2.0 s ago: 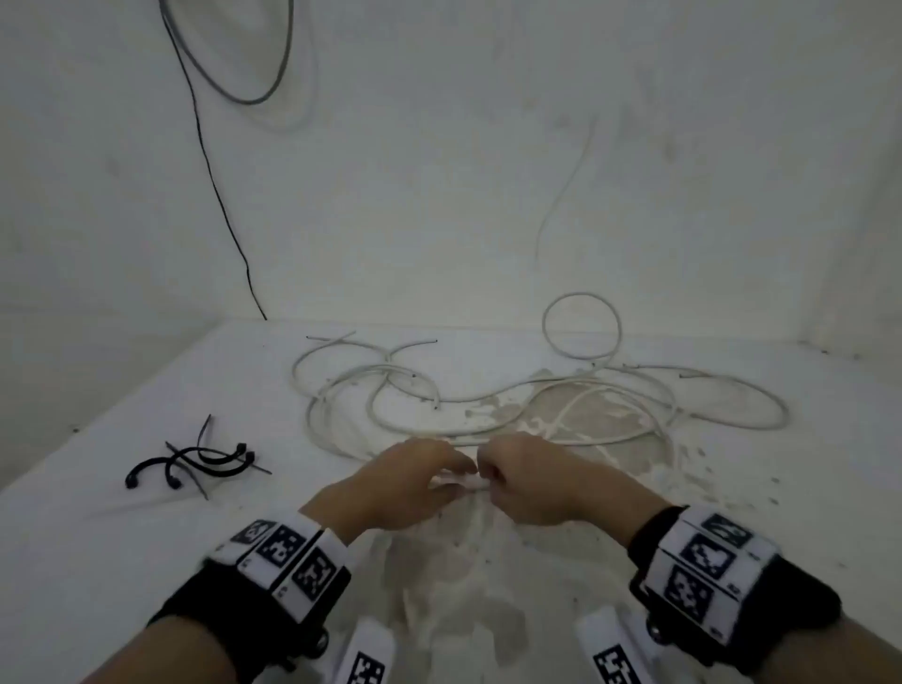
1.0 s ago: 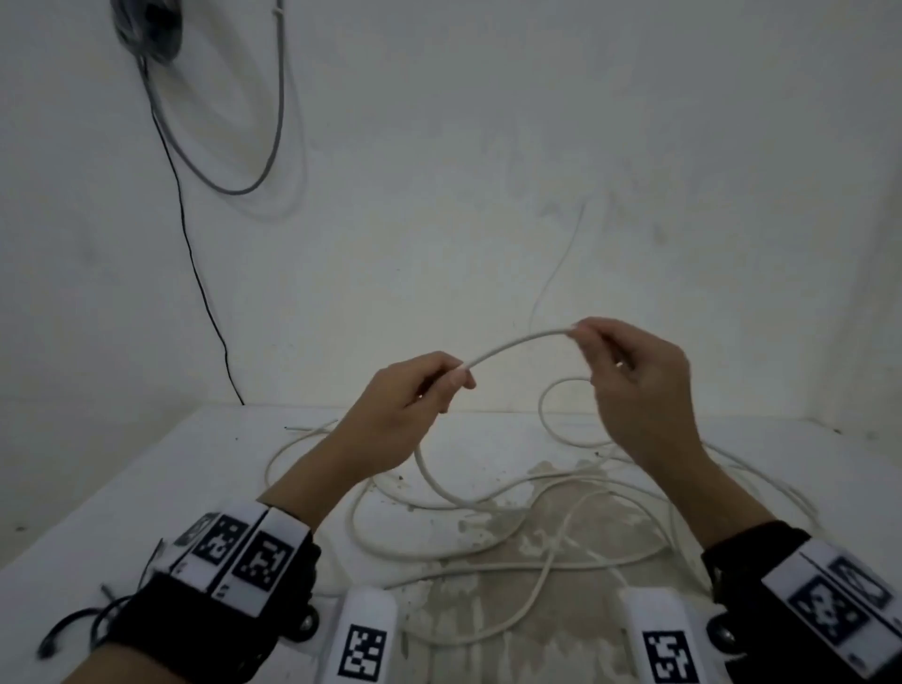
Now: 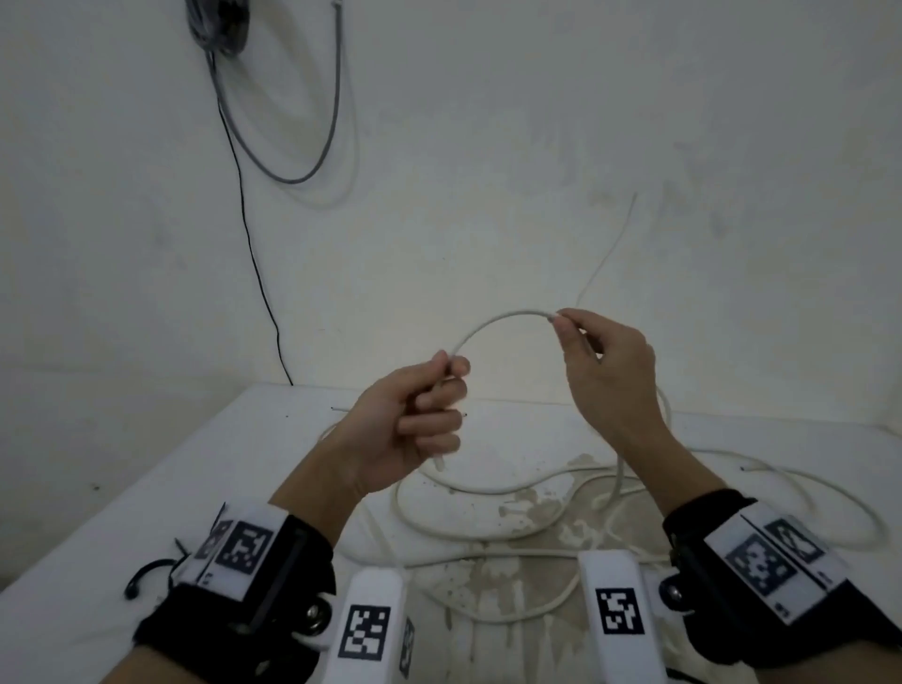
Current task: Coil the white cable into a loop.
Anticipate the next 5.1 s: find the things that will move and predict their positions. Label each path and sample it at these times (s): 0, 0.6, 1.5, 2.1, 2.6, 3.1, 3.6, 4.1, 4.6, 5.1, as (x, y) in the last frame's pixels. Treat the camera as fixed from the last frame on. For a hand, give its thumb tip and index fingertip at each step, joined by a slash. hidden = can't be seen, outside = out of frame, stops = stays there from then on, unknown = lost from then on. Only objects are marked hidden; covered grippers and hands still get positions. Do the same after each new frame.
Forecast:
white cable: (514, 313) (459, 415) (488, 373) (446, 414) (426, 362) (411, 409) (479, 439) (464, 412) (479, 433) (484, 455)
left hand: (445, 349)/(457, 371) (382, 308)/(387, 300) (453, 335)/(470, 394) (410, 367)/(437, 371) (364, 331)/(362, 335) (398, 328)/(403, 339) (467, 352)/(473, 409) (447, 357)/(443, 391) (458, 365)/(469, 402) (466, 379)/(478, 420)
right hand: (560, 315)/(547, 321) (517, 446)/(505, 441) (510, 313)/(591, 327) (489, 373)/(468, 393) (505, 404)/(485, 389) (489, 438)/(478, 435) (474, 364)/(492, 393) (504, 357)/(483, 388) (532, 350)/(514, 381) (554, 349)/(535, 374)

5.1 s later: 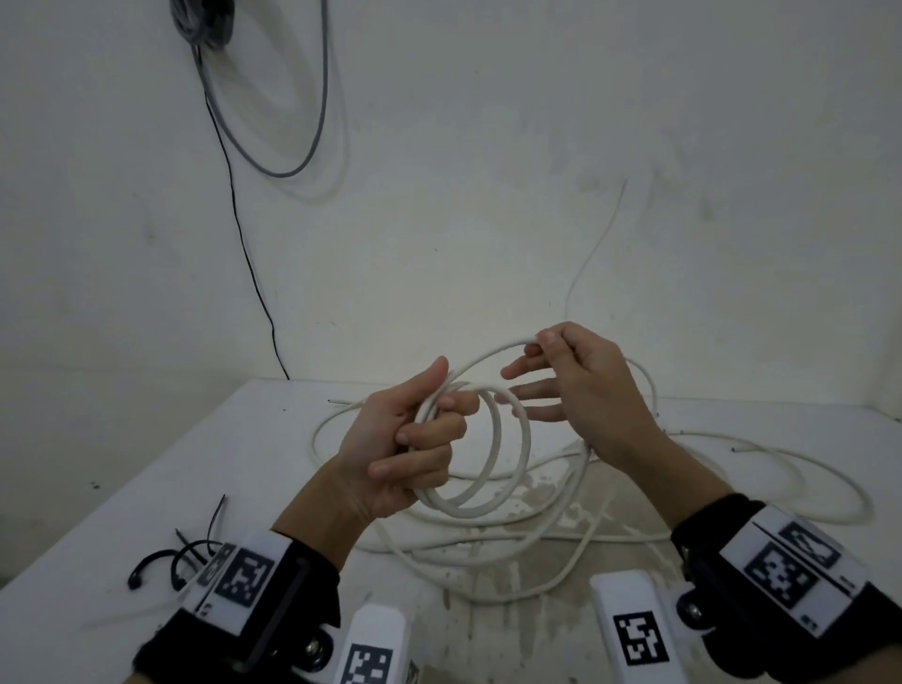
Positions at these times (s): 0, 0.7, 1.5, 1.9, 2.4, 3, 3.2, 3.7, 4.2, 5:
white cable: (476, 437) (489, 424) (465, 372) (425, 389) (410, 388) (429, 387) (430, 390) (477, 415) (468, 415) (482, 465)
left hand: (457, 363)/(469, 403) (457, 376)/(469, 388) (391, 324)/(398, 374) (361, 307)/(387, 332) (420, 338)/(473, 342) (389, 316)/(433, 303) (401, 316)/(459, 314) (438, 351)/(470, 365) (435, 353)/(452, 356) unknown
right hand: (544, 333)/(526, 358) (513, 357)/(524, 398) (513, 393)/(500, 377) (503, 463)/(474, 424) (508, 453)/(484, 469) (463, 427)/(448, 436) (452, 431)/(437, 450) (531, 366)/(565, 338) (521, 371)/(522, 336) (500, 412)/(479, 421)

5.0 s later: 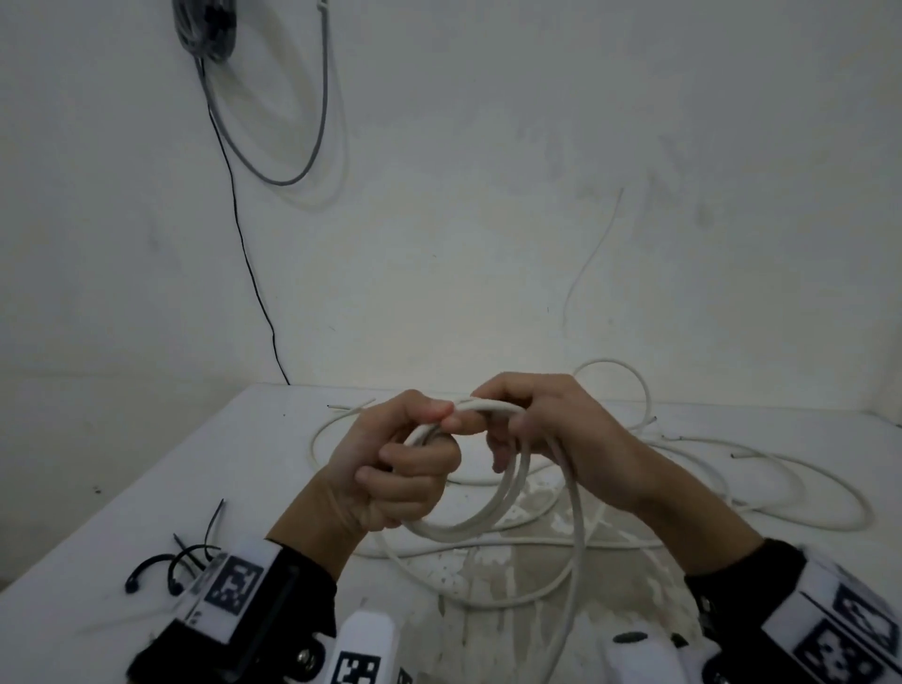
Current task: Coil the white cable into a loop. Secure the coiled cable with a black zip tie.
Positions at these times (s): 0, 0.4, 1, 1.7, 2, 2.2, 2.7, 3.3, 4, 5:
white cable: (472, 470) (496, 446) (402, 399) (433, 396) (438, 399) (437, 400) (460, 421) (487, 442) (451, 520) (297, 504)
right hand: (490, 417)/(470, 426) (504, 349)/(522, 395) (478, 482)/(460, 449) (458, 440)/(428, 481) (465, 429)/(432, 475) (459, 433)/(447, 494) (450, 473)/(478, 476) (541, 366)/(527, 422) (466, 420)/(445, 427) (318, 426)/(307, 449)

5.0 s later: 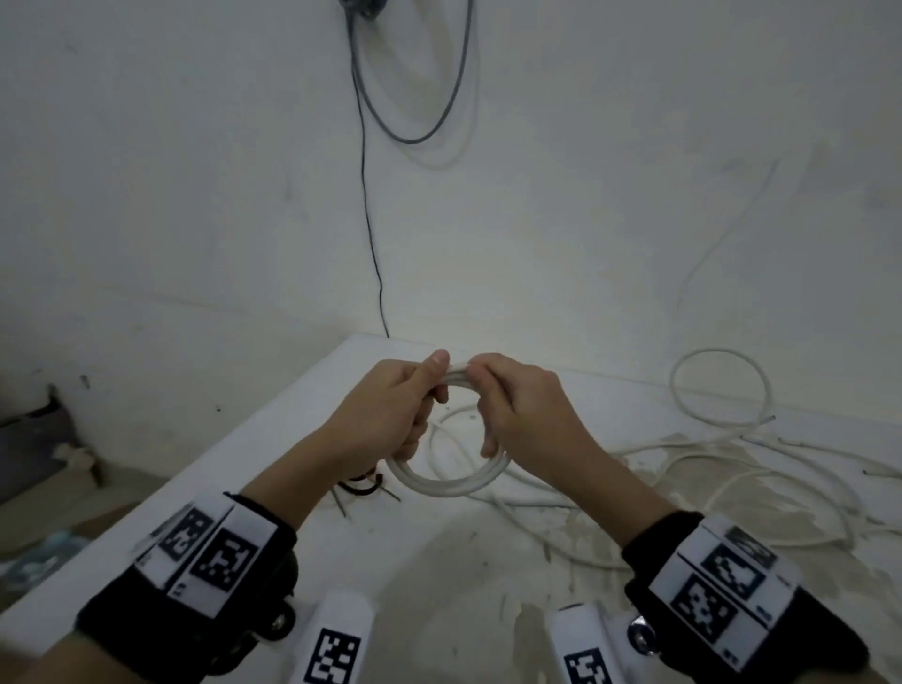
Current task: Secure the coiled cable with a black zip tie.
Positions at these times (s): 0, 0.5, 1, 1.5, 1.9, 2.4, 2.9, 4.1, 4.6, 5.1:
white cable: (448, 433) (308, 488) (255, 518) (435, 486) (500, 437) (508, 422) (523, 417) (541, 432) (546, 420) (546, 426)
black zip tie: (338, 460) (338, 460) (363, 439) (470, 372) (530, 399) (523, 381) (528, 386) (572, 407) (593, 365) (590, 373)
left hand: (446, 347)/(444, 398) (309, 415)/(329, 427) (262, 454)/(279, 469) (453, 429)/(435, 459) (508, 384)/(491, 402) (495, 354)/(510, 393) (512, 345)/(507, 389) (558, 384)/(562, 429) (551, 381)/(530, 410) (556, 383)/(538, 416)
right hand: (471, 366)/(457, 386) (336, 407)/(330, 446) (387, 475)/(392, 477) (506, 431)/(497, 423) (562, 444)/(565, 457) (550, 415)/(560, 437) (517, 444)/(541, 426) (580, 454)/(562, 393) (584, 403)/(578, 392) (582, 395)/(576, 385)

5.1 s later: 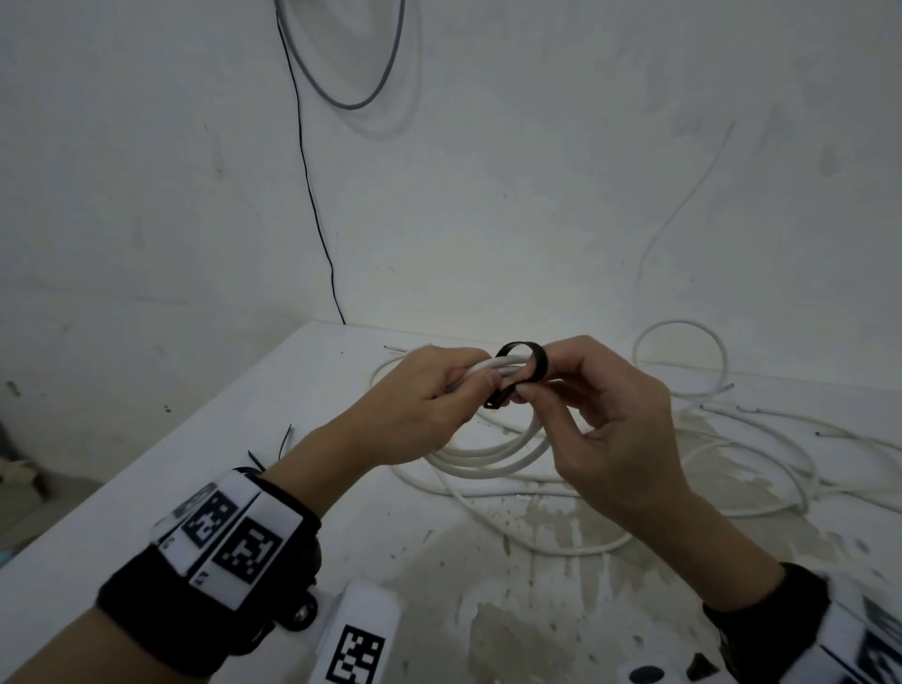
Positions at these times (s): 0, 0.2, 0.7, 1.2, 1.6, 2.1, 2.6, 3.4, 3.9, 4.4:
white cable: (489, 419) (489, 420) (493, 421) (491, 429) (497, 434) (493, 446) (497, 438) (499, 446) (487, 441) (512, 427)
black zip tie: (533, 358) (536, 360) (533, 373) (512, 364) (502, 379) (513, 395) (529, 413) (531, 438) (517, 399) (533, 386)
left hand: (498, 371)/(481, 408) (503, 368)/(477, 403) (506, 364)/(473, 404) (495, 362)/(480, 403) (496, 365)/(475, 401) (505, 387)/(471, 425) (515, 400)/(506, 435) (524, 447)/(559, 395) (505, 376)/(512, 383) (540, 364)/(561, 351)
right hand: (526, 382)/(519, 372) (527, 383)/(521, 376) (518, 397)/(523, 393) (496, 397)/(497, 400) (491, 414)/(506, 426) (503, 427)/(489, 371) (505, 451)/(502, 406) (523, 383)/(520, 397) (527, 381)/(526, 375) (551, 363)/(557, 373)

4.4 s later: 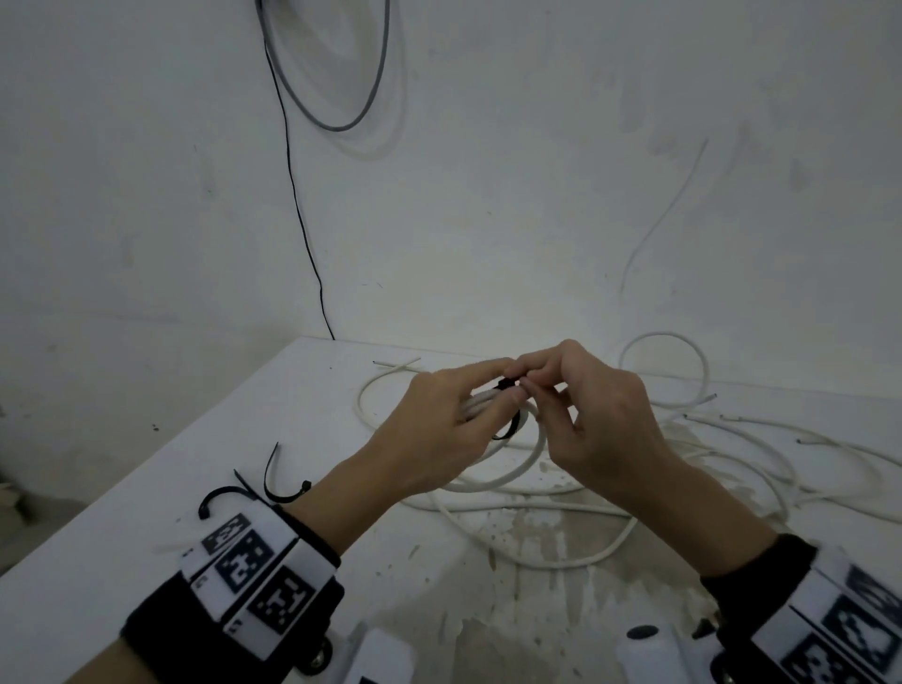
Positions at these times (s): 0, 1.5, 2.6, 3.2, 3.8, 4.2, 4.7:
white cable: (490, 441) (486, 420) (467, 382) (506, 446) (516, 445) (521, 442) (573, 405)
black zip tie: (510, 401) (514, 416) (492, 425) (443, 390) (468, 403) (504, 440) (540, 434)
left hand: (517, 379)/(537, 366) (518, 412)/(504, 387) (524, 424)/(507, 434) (479, 380)/(493, 400) (518, 377)/(500, 420) (566, 470)/(537, 431) (560, 479)/(521, 336)
right hand: (527, 378)/(534, 388) (517, 420)/(507, 447) (523, 436)/(515, 469) (554, 373)/(520, 413) (541, 366)/(562, 426) (519, 386)/(507, 402) (540, 432)/(581, 452)

